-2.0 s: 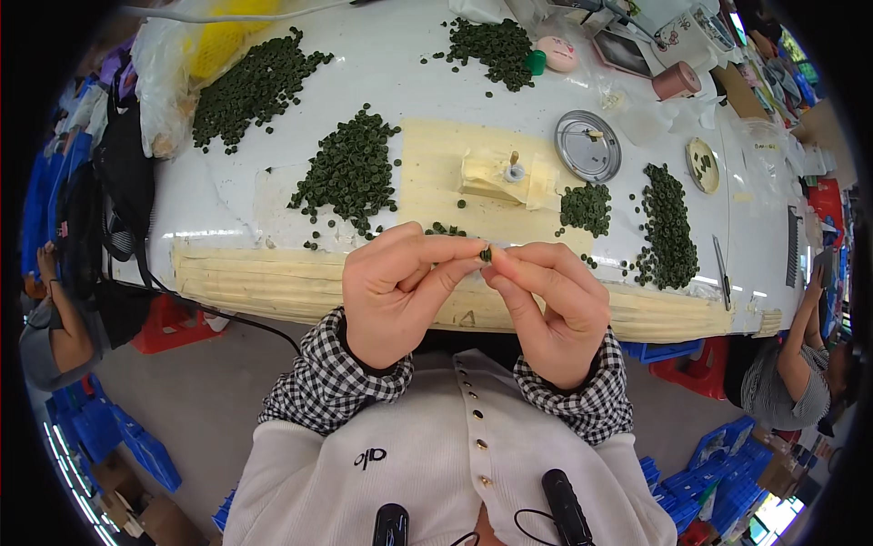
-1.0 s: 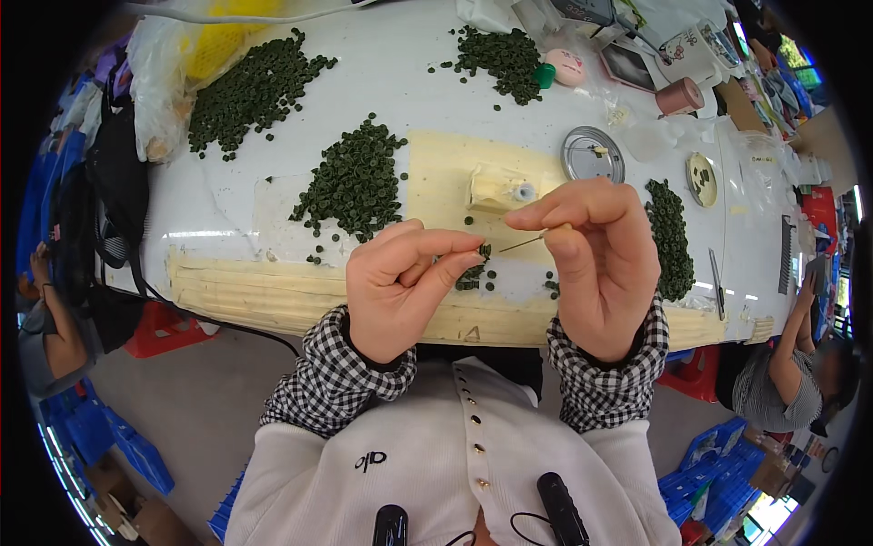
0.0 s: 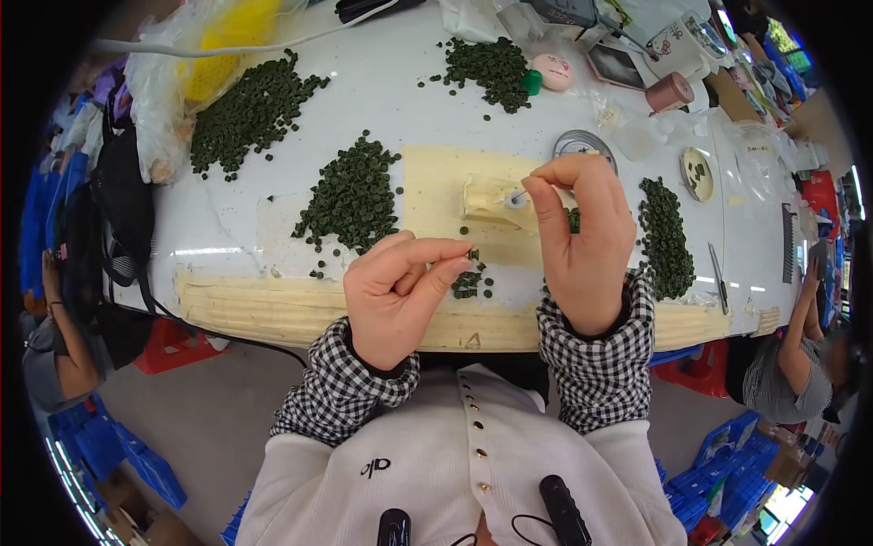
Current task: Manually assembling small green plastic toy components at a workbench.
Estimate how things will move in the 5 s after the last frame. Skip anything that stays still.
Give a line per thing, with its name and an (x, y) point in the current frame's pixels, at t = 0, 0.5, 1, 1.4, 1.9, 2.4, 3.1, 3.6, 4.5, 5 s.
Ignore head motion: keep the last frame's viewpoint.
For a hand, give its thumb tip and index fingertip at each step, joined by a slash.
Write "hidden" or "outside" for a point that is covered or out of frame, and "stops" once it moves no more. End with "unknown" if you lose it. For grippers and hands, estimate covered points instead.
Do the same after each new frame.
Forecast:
small green plastic toy part: (472, 254) (477, 256) (500, 256) (504, 265) (505, 277) (498, 290) (511, 307) (512, 316) (503, 300) (498, 292)
left hand: (464, 266)/(462, 243) (464, 267)/(464, 239) (479, 268)/(484, 242) (486, 277)/(492, 254) (484, 288)/(491, 264) unknown
right hand: (531, 186)/(546, 179) (503, 288)/(495, 242) (523, 294)/(514, 256) (524, 296)/(515, 264) (523, 310)/(511, 276) (520, 318)/(505, 287) (515, 312)/(524, 300) (518, 314)/(521, 311) (510, 317)/(512, 290) (508, 311)/(506, 286)

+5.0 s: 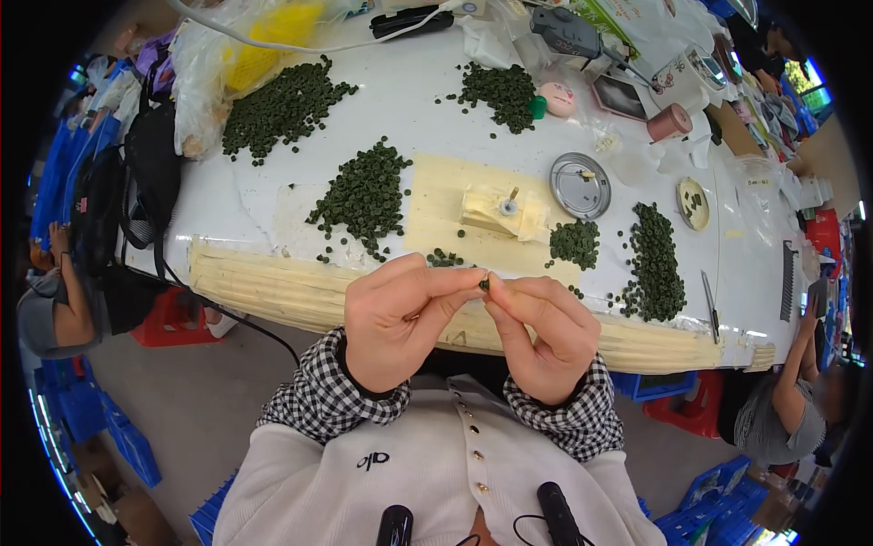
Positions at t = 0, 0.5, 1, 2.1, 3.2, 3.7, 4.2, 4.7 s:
small green plastic toy part: (484, 285) (480, 288) (484, 291) (487, 291) (494, 280) (491, 294) (482, 302) (470, 306)
left hand: (466, 290)/(479, 268) (466, 297)/(470, 273) (464, 299)/(478, 275) (464, 297)/(484, 270) (475, 313)/(490, 266) (474, 311)/(486, 274) (471, 318)/(475, 286) (462, 320)/(456, 296)

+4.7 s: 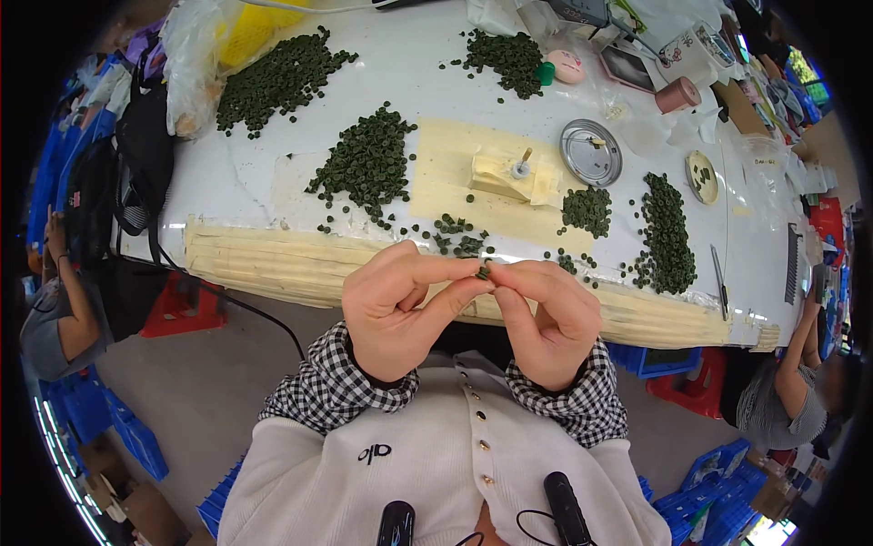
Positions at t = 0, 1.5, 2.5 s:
left hand: (475, 288)/(468, 262) (390, 215)/(405, 197) (381, 193)/(400, 165)
right hand: (500, 289)/(498, 264) (548, 273)/(547, 253) (565, 268)/(571, 257)

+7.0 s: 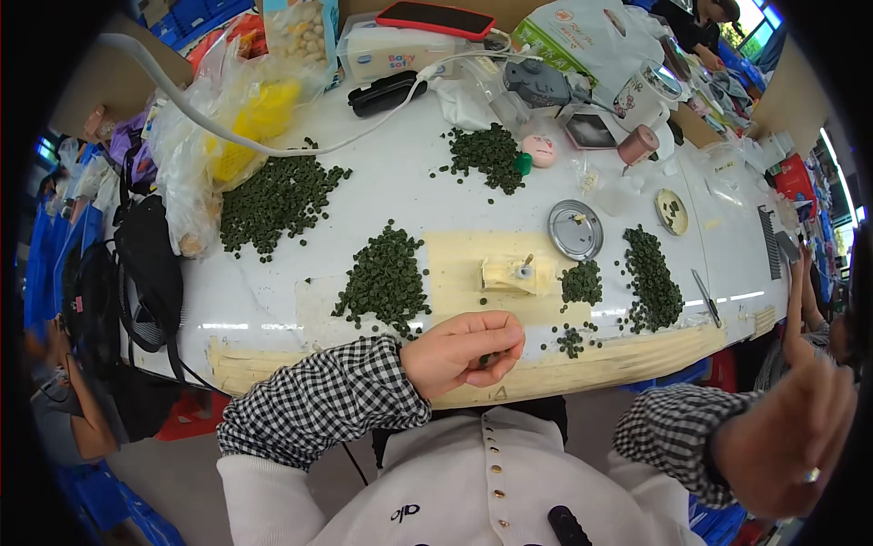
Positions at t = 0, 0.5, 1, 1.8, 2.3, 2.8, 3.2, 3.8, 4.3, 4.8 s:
handful of green plastic parts: (487, 359) (487, 353) (491, 336) hidden hidden (475, 309) (470, 303) (466, 312) (461, 313) (450, 304)
small green plastic toy part: hidden hidden hidden hidden (507, 320) (501, 313) (501, 308) (510, 317) (511, 317) (506, 302)
left hand: (516, 326)/(512, 356) (507, 321)/(504, 353) (511, 336)/(525, 347) (496, 308)/(519, 317) (495, 318)/(518, 310) (488, 313)/(505, 300) (484, 310)/(501, 297) (494, 327)/(501, 313) (496, 328)/(500, 313) (495, 316)/(498, 302)

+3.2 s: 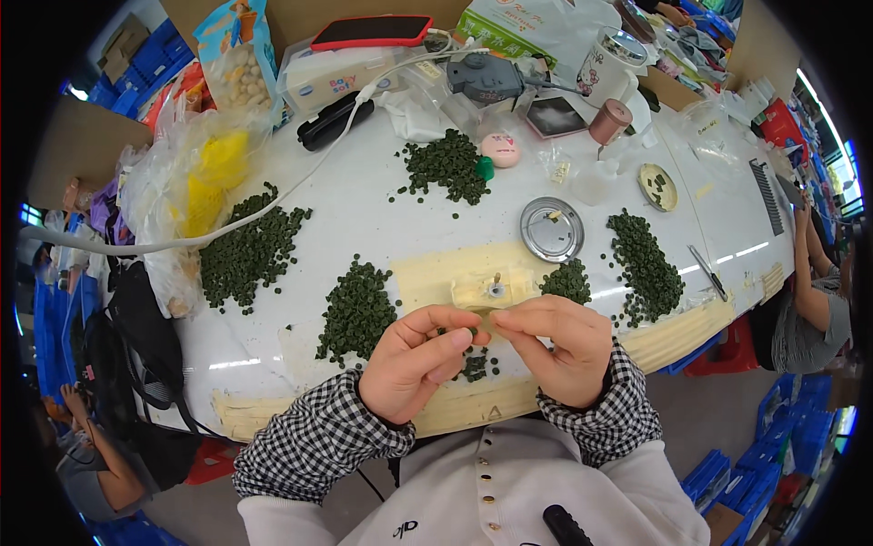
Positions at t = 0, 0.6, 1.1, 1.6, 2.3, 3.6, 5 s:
handful of green plastic parts: (441, 332) (437, 342) (432, 343) (419, 336) (433, 350) (427, 338) hidden
small green plastic toy part: (473, 332) (484, 340) (484, 340) (475, 327) (493, 351) (482, 330) (482, 330)
left hand: (456, 336)/(472, 320) (468, 352)/(474, 337) (470, 353)/(473, 337) (467, 341)/(468, 327) (480, 361)/(481, 347) (470, 338)/(475, 326) (466, 344)/(472, 325)
right hand: (504, 332)/(499, 315) (499, 342)/(487, 325) (498, 346)/(487, 325) (504, 351)/(478, 320) (503, 360)/(492, 340) (503, 356)/(489, 329) (502, 354)/(488, 327)

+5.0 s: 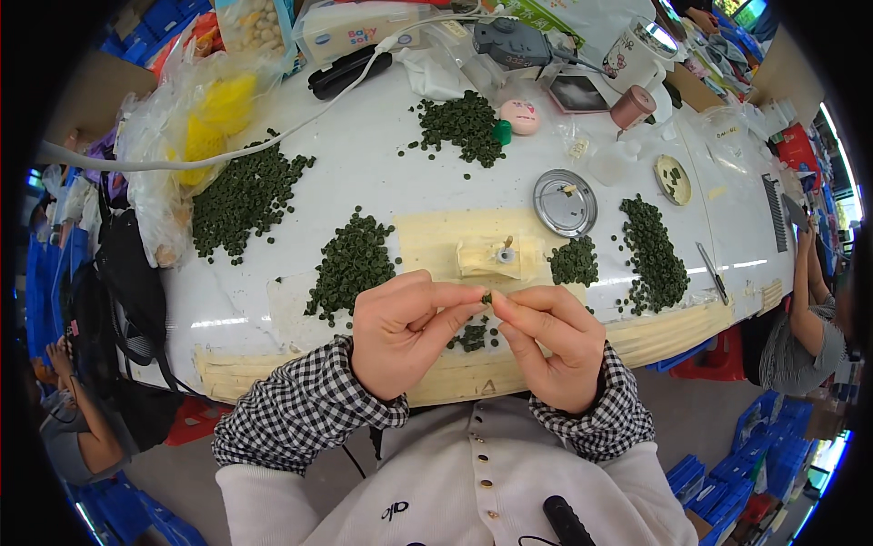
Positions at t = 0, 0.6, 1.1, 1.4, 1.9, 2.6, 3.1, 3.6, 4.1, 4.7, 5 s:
thin glue applicator needle: (507, 243) (505, 243) (511, 292) (506, 291) (521, 250) (506, 243) stops
small green plastic toy part: (487, 298) (484, 292) (487, 297) (487, 297) (487, 297) (479, 288) (481, 292) (465, 315) hidden hidden hidden
tiny green plastic disc: hidden (534, 334) (534, 334) (534, 334) (534, 334) (534, 334) (534, 334) (534, 334) (528, 327) (519, 318) (485, 318)
left hand: (468, 311)/(476, 291) (469, 305)/(473, 284) (469, 310)/(475, 290) (470, 309)/(476, 290) (470, 311)/(476, 288) (461, 302)/(469, 280) (460, 303)/(473, 282) (449, 321)/(453, 309) (443, 287)/(466, 284) (460, 303)/(475, 300) (455, 304)/(473, 296)
right hand: (505, 325)/(495, 294) (516, 250)/(524, 237) (523, 274)/(522, 266) (514, 280)/(515, 270) (528, 243)/(541, 237) (509, 324)/(494, 284) (507, 327)/(492, 291) (549, 328)/(552, 318) (546, 349)/(541, 332) (524, 327)/(528, 316) (501, 326)/(498, 303)

